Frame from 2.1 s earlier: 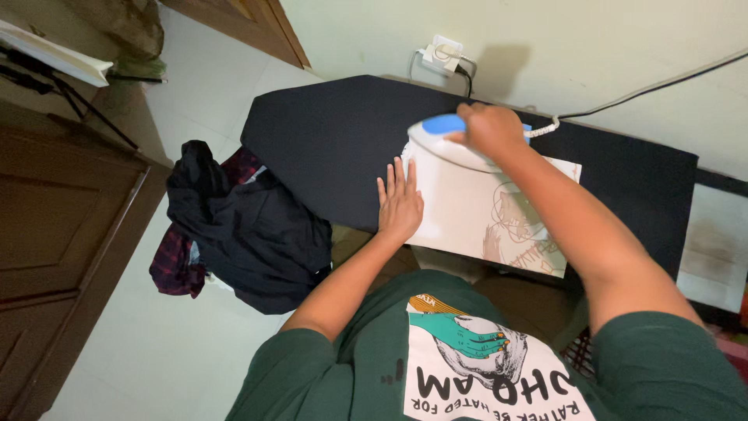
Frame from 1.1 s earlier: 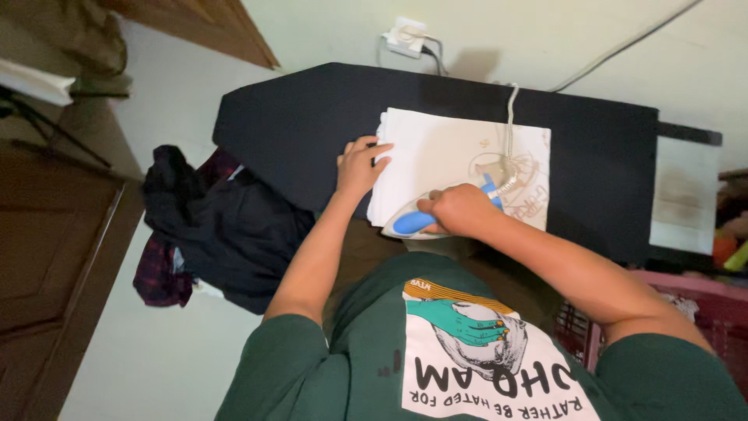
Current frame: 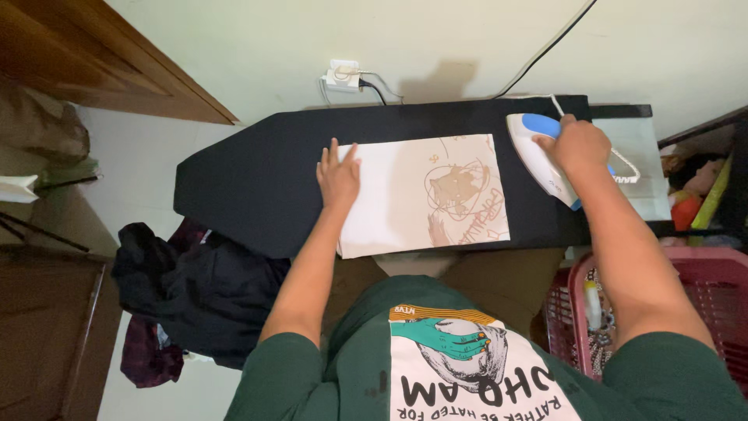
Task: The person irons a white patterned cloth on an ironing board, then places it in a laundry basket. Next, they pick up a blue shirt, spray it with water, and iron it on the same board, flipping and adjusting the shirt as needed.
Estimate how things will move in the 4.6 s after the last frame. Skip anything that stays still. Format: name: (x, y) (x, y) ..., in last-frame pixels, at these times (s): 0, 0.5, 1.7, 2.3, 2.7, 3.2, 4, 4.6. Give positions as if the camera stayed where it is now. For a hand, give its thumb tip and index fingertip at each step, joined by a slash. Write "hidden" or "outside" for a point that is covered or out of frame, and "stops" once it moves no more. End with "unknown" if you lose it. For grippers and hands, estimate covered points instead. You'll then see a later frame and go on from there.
white and blue iron: (549, 156) (560, 152) (553, 157) (426, 196) (414, 196) (415, 196) (395, 195) (386, 194)
folded white printed T-shirt: (423, 195) (420, 195) (417, 171) (410, 164) (407, 160) (410, 162) (418, 163) (431, 177)
left hand: (360, 160)/(354, 142) (351, 156)/(345, 151) (342, 207)/(330, 191) (338, 193)/(335, 188) (342, 206)/(332, 173) (334, 204)/(328, 172) (338, 204)/(308, 163) (304, 196)/(282, 179)
right hand: (535, 141)/(566, 124) (481, 150)/(479, 130) (548, 152)/(563, 121) (412, 200)/(404, 178) (399, 203)/(391, 183) (401, 203)/(390, 182) (385, 199)/(377, 180) (371, 201)/(362, 183)

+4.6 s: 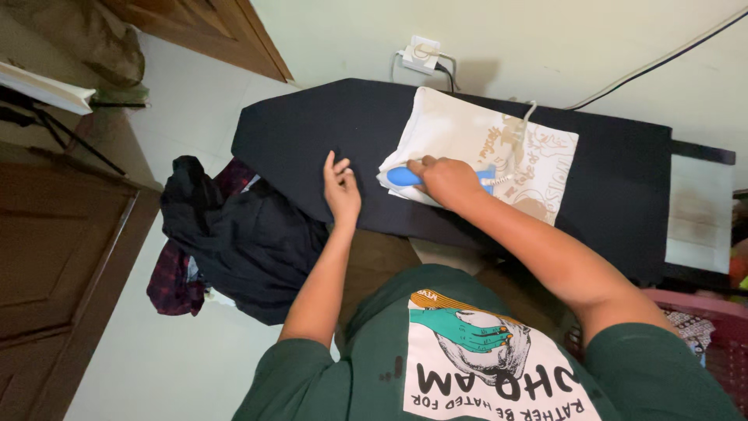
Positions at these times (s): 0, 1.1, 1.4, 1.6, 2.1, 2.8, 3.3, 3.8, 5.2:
white and blue iron: (435, 181) (500, 139) (482, 123) (487, 120) (636, 164) (655, 160) (658, 135) stops
folded white printed T-shirt: (482, 154) (482, 154) (482, 154) (482, 154) (482, 154) (502, 154) (486, 149) (481, 151) (488, 160)
left hand: (349, 170)/(331, 150) (420, 177)/(405, 156) (446, 175)/(426, 140) (445, 177)/(425, 142) (439, 174)/(421, 142) (412, 175)/(396, 150) (391, 173)/(370, 153) (386, 174)/(372, 157) (462, 207)/(465, 225)
right hand: (419, 186)/(413, 166) (482, 140)/(482, 116) (469, 121)/(471, 99) (472, 111)/(475, 89) (624, 146)/(649, 126) (653, 171)/(678, 173) (545, 221)/(552, 220) (541, 221)/(544, 216) (536, 216)/(540, 207)

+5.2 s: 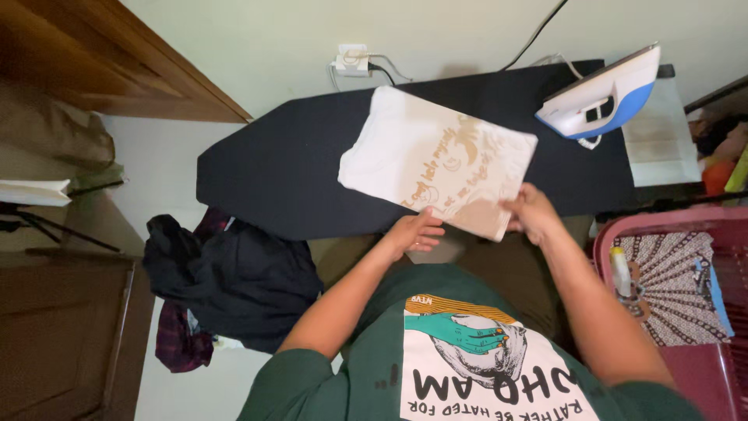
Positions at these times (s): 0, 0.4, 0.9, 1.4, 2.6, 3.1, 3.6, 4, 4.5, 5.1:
folded white printed T-shirt: (438, 161) (435, 171) (445, 183) (596, 271) outside outside outside outside outside outside
left hand: (428, 211)/(438, 226) (444, 236)/(448, 237) (435, 237)/(431, 214) (543, 262)/(560, 225) (643, 385)/(653, 376) (637, 374)/(623, 368) (632, 376)/(633, 379) (685, 364)/(702, 370) (684, 365)/(716, 360) (605, 305)/(620, 270)
right hand: (502, 202)/(506, 192) (525, 186)/(533, 180) (476, 177)/(484, 168) (628, 271)/(612, 250) outside outside outside outside outside (667, 351)/(680, 330)

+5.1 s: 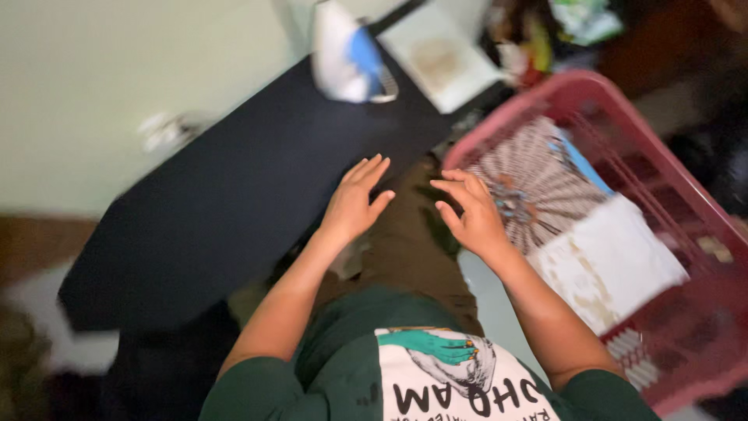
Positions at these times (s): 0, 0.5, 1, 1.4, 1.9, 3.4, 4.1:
black garment: (169, 372) (169, 372) (171, 358) (167, 358) (150, 336) (152, 324) (163, 368)
red and navy plaid shirt: hidden outside outside outside outside (33, 412) (122, 365)
grey-white patterned garment: hidden hidden (92, 330) (92, 330) (92, 330) (101, 343) (181, 346)
blue T-shirt: hidden hidden hidden hidden (139, 373) (139, 373) (207, 400)
left hand: (390, 194)/(384, 159) (192, 267)/(178, 250) (133, 346)/(93, 408) (162, 385)/(136, 388) (157, 352)/(148, 337) (156, 349)/(137, 339) (173, 388)/(185, 370)
right hand: (439, 205)/(435, 183) (242, 278)/(219, 264) (241, 322)/(218, 313) (196, 328)/(149, 309) (202, 316)/(184, 304) (180, 267)/(200, 279) (201, 299)/(190, 298)

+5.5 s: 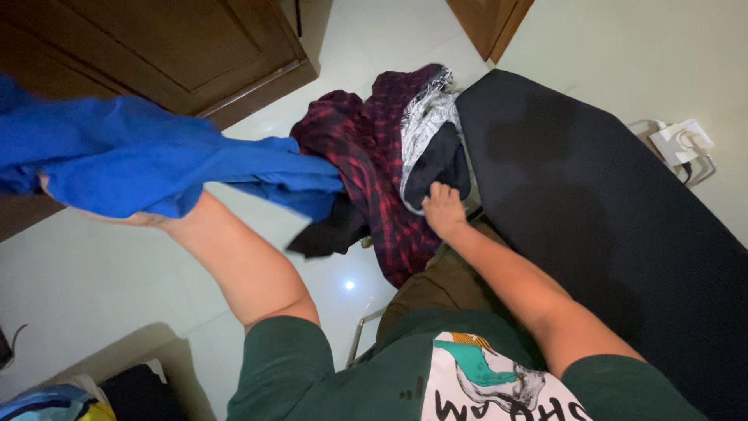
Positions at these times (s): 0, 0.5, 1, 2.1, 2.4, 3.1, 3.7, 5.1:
black garment: (438, 166) (477, 139) stops
grey-white patterned garment: (423, 123) (454, 107) stops
blue T-shirt: (146, 158) (416, 165) (509, 224) (583, 213) (566, 209) (598, 235) (599, 222) (570, 164)
left hand: (94, 184)/(64, 149) (510, 145)/(511, 135) (421, 227)/(418, 213) (564, 255)/(563, 241) (554, 262)/(556, 254) (610, 176)/(622, 161) (594, 118)/(655, 111) (450, 60)/(443, 37)
right hand: (426, 201)/(430, 198) (457, 186)/(463, 164) (585, 244)/(571, 212) (654, 283)/(691, 277) (689, 267)/(691, 238) (688, 276)/(698, 262) (636, 319)/(658, 294) (544, 278)/(544, 255)

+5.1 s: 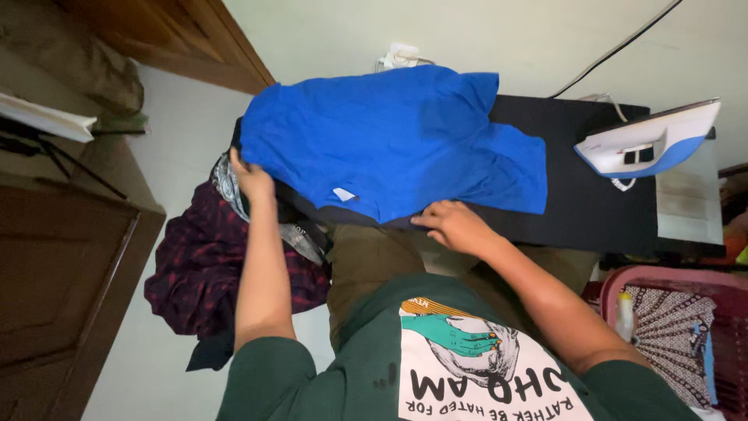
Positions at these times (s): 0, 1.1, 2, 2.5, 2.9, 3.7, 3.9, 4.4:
blue T-shirt: (392, 143) (392, 130) (386, 145) (378, 140) (377, 137) (384, 145) stops
left hand: (249, 152)/(232, 143) (340, 109)/(325, 88) (328, 187)/(333, 183) (442, 183)/(447, 164) (454, 182)/(462, 158) (506, 229)/(517, 199) (560, 272)/(585, 244) (586, 271)/(613, 248)
right hand: (432, 236)/(415, 221) (555, 142)/(555, 146) (519, 227)/(528, 226) (505, 149)/(518, 142) (502, 147)/(504, 140) (509, 233)/(522, 209) (605, 287)/(606, 272) (597, 322)/(604, 301)

